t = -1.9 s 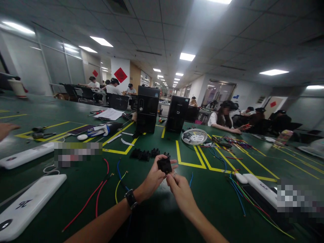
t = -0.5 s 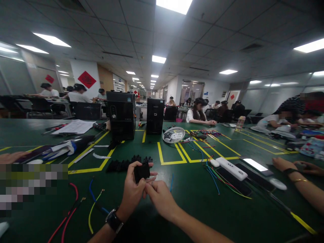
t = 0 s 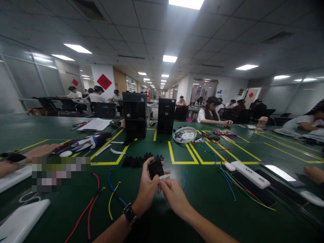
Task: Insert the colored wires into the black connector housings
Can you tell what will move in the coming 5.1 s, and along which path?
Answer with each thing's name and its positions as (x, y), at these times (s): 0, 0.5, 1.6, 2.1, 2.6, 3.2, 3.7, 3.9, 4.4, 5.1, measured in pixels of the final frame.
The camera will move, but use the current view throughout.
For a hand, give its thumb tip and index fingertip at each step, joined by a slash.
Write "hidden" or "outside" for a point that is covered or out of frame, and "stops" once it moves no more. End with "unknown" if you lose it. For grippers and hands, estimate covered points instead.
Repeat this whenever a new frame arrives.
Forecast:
black connector housing: (155, 169) (154, 174) (151, 173) (145, 167) (151, 156) (169, 158) (169, 164) (169, 165) (169, 165) (162, 160)
blue wire: (184, 184) (181, 183) (179, 183) (178, 188) (175, 192) (150, 192) (148, 215) stops
group of black connector housings: (139, 161) (139, 161) (139, 161) (139, 161) (139, 161) (139, 161) (139, 161) (139, 161) (139, 161) (146, 158)
black connector housing: (128, 162) (128, 162) (128, 162) (128, 162) (128, 162) (128, 162) (128, 162) (128, 162) (128, 162) (137, 159)
left hand: (161, 174)/(154, 158) (151, 162)/(157, 164) (149, 163)/(151, 158) (143, 159)/(143, 155) (149, 143)/(152, 149) (174, 148)/(172, 150) (173, 151)/(172, 153) (164, 147)/(163, 147) (127, 166)/(133, 153) (139, 165)/(140, 157)
right hand: (159, 179)/(159, 193) (157, 183)/(155, 194) (157, 183)/(157, 198) (155, 187)/(156, 201) (153, 193)/(143, 185) (154, 203)/(154, 199) (174, 191)/(169, 192) (215, 165)/(211, 166) (221, 162)/(222, 163) (162, 168)/(162, 151)

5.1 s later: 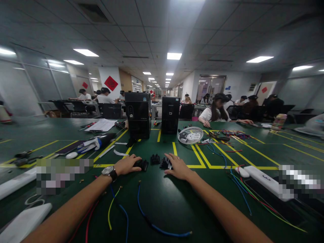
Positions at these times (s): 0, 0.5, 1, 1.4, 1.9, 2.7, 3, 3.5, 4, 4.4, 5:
black connector housing: (166, 163) (167, 159) (209, 160) (220, 164) stops
group of black connector housings: (148, 162) (156, 159) (195, 161) (197, 161) stops
black connector housing: (139, 161) (146, 159) (183, 162) (176, 170) (172, 233) (125, 181) (155, 169) (157, 171) (155, 171) (156, 172) (152, 169)
red wire: hidden hidden hidden hidden hidden (218, 195) (187, 221) (185, 234) outside (168, 235) (169, 229)
left hand: (141, 168)/(142, 160) (148, 161)/(147, 156) (187, 164)/(180, 158) (183, 174)/(178, 167) outside/(176, 223) (135, 187)/(131, 173) (164, 176)/(158, 164) (157, 180)/(156, 161) (154, 173)/(154, 162) (154, 172)/(155, 163) (150, 167)/(150, 160)
right hand: (165, 173)/(165, 154) (168, 162)/(164, 154) (209, 160)/(206, 154) (237, 159)/(238, 156) (238, 149)/(239, 146) (203, 140)/(197, 136) (173, 158)/(171, 163) (162, 175)/(163, 183) (160, 182)/(159, 189) (157, 182)/(155, 192) (151, 179)/(151, 189)

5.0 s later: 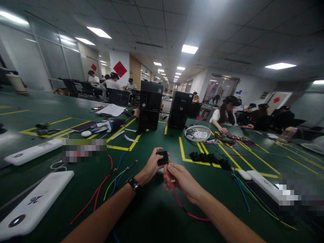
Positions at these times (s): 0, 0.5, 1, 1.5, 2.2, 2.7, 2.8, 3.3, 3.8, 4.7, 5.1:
black connector housing: (163, 158) (167, 160) (169, 161) (170, 161) (170, 162) (168, 165) (168, 166) (165, 166) stops
red wire: (183, 208) (214, 213) (213, 212) (217, 215) (218, 216) (212, 212) (209, 212) (213, 213) (203, 217) (207, 221) (209, 221)
left hand: (163, 155)/(162, 149) (167, 158)/(167, 151) (171, 166)/(171, 155) (173, 168)/(172, 158) (173, 167)/(170, 156) (166, 155)/(169, 153) (165, 154)/(169, 155) (165, 154)/(167, 156) (163, 156)/(162, 156) (164, 154)/(163, 154) (167, 156)/(165, 154)
right hand: (168, 165)/(166, 173) (170, 168)/(171, 179) (171, 169)/(172, 180) (171, 169)/(170, 178) (171, 170)/(169, 178) (168, 174)/(167, 183) (166, 175)/(165, 184) (168, 173)/(166, 182) (164, 175)/(163, 185) stops

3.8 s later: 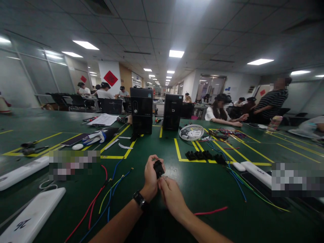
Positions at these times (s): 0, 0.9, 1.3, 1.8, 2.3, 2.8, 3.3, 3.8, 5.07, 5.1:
black connector housing: (158, 169) (159, 168) (160, 167) (159, 166) (159, 167) (159, 167) (159, 167) (159, 167) (164, 163) (164, 163)
red wire: (200, 214) (204, 217) (206, 217) (213, 224) (212, 222) (204, 217) (201, 214) (202, 205) hidden hidden
left hand: (157, 158)/(157, 159) (158, 157)/(157, 157) (160, 158)/(159, 156) (162, 157)/(159, 156) (160, 158)/(158, 155) (160, 158)/(158, 156) (159, 157)/(158, 158) (157, 157)/(157, 156) (169, 166)/(166, 158) (169, 167)/(166, 158)
right hand: (160, 178)/(160, 188) (160, 177)/(162, 189) (161, 178)/(162, 189) (161, 177)/(162, 189) (161, 177)/(162, 188) (161, 177)/(162, 189) (160, 178)/(162, 189) (164, 176)/(166, 188) (169, 169)/(169, 181) (169, 169)/(169, 181)

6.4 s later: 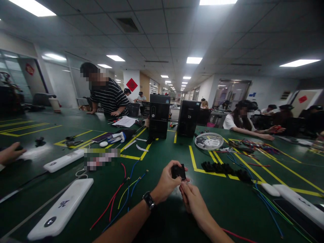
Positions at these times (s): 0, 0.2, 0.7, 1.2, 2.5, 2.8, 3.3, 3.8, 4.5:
black connector housing: (178, 172) (178, 170) (173, 174) (173, 175) (172, 175) (169, 175) stops
red wire: (228, 232) (237, 236) (237, 230) (214, 236) (222, 238) (220, 235) (224, 235) (217, 230) (216, 227)
left hand: (185, 178)/(181, 167) (182, 172)/(180, 159) (174, 162)/(177, 166) (173, 163)/(173, 165) (173, 167)/(169, 159) (172, 167)/(168, 159) (172, 167)/(169, 159) (171, 163)/(168, 159) (171, 163)/(168, 160)
right hand: (181, 180)/(182, 193) (182, 179)/(183, 191) (178, 182)/(178, 192) (175, 182)/(175, 195) (177, 187)/(176, 196) (175, 188)/(175, 199) (175, 185)/(176, 196) stops

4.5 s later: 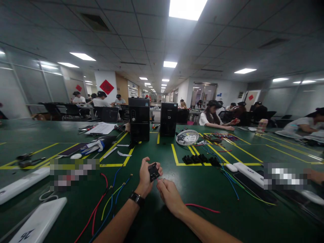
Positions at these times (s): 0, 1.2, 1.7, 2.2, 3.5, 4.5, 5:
black connector housing: (153, 171) (155, 173) (156, 173) (156, 171) (152, 161) (147, 160) (147, 160)
red wire: (193, 205) (196, 199) (195, 207) (196, 205) (210, 213) (176, 208) (171, 215)
left hand: (153, 162)/(151, 159) (155, 163)/(153, 163) (155, 164)/(153, 162) (154, 162)/(153, 162) (154, 149)/(155, 153) (168, 186)/(175, 184) unknown
right hand: (159, 180)/(161, 192) (158, 180)/(158, 188) (159, 179)/(159, 190) (160, 179)/(160, 189) (161, 179)/(159, 183) (171, 167)/(170, 173) (171, 170)/(168, 179)

